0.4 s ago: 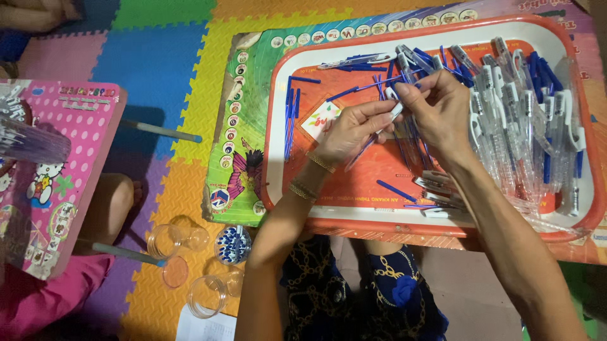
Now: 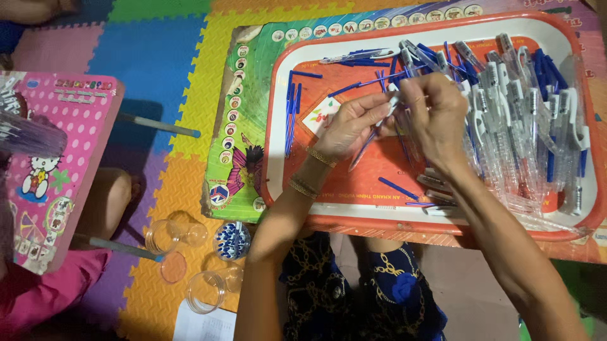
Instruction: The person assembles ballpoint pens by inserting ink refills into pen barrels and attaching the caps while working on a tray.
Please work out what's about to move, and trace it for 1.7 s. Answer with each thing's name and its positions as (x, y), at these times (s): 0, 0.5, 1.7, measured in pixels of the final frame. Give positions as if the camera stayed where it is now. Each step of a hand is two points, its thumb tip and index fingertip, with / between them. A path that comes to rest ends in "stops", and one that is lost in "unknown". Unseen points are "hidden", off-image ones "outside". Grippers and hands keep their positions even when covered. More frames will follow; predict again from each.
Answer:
left hand: (389, 107)/(398, 96) (390, 106)/(398, 87) (396, 118)/(394, 79)
right hand: (402, 82)/(406, 90) (410, 74)/(408, 71) (393, 83)/(397, 89)

